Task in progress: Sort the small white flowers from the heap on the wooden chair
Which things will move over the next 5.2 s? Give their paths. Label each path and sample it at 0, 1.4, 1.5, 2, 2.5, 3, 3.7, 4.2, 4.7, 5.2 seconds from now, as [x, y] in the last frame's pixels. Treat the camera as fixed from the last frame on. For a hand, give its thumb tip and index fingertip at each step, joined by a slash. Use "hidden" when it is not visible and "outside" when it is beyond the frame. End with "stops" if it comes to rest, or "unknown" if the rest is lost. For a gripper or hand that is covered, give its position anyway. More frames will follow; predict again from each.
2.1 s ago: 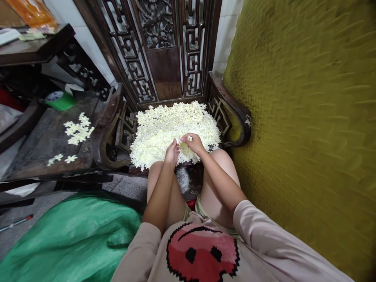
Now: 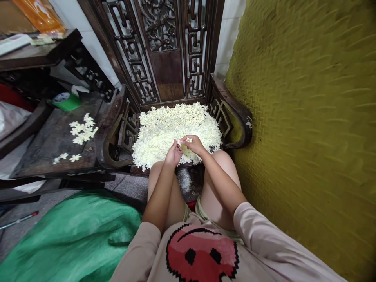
small bunch of white flowers: [189, 140] [190, 140] [190, 140] [190, 139] [190, 139] [191, 139] [197, 137] [197, 168] [197, 178] [193, 183]
small white flower: [179, 143] [181, 142] [181, 142] [180, 142] [180, 142] [174, 144] [186, 154] [195, 162] [186, 166] [182, 172]
left hand: [175, 138]/[178, 144] [180, 141]/[180, 143] [180, 141]/[180, 143] [179, 139]/[179, 144] [178, 139]/[179, 144] [173, 141]/[175, 144] [171, 145]/[173, 148] [189, 162]/[194, 163] [179, 167]/[183, 168] [178, 172]/[180, 174]
right hand: [180, 141]/[180, 142] [183, 139]/[183, 142] [183, 140]/[183, 142] [182, 139]/[183, 142] [181, 139]/[182, 142] [183, 138]/[184, 141] [193, 133]/[192, 138] [196, 155]/[193, 162] [191, 164]/[190, 169] [185, 171]/[188, 175]

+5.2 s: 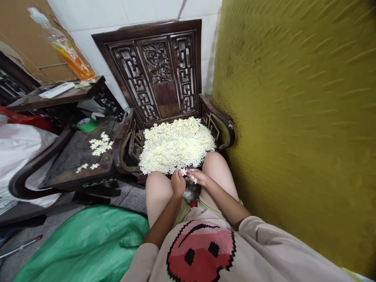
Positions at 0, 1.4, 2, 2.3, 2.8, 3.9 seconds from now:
small white flower: [183, 172] [187, 176] stops
left hand: [180, 173]/[183, 174] [185, 176]/[188, 176] stops

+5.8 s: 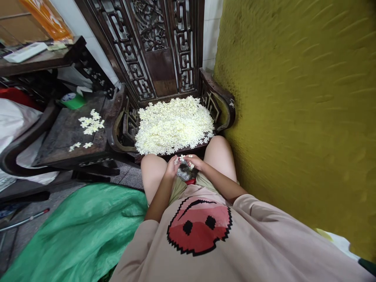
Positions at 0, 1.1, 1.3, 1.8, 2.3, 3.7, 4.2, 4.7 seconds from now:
left hand: [177, 154]/[176, 157] [183, 160]/[182, 159] [184, 162]/[182, 163] [179, 158]/[177, 161] [181, 159]/[178, 161] unknown

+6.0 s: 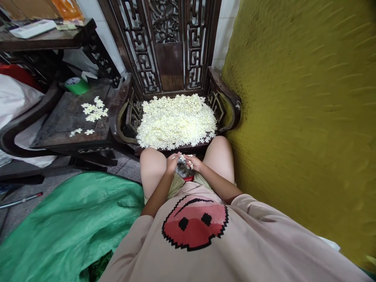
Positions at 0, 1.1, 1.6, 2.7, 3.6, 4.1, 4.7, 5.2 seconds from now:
left hand: [180, 152]/[180, 156] [187, 158]/[186, 156] [183, 155]/[183, 155] stops

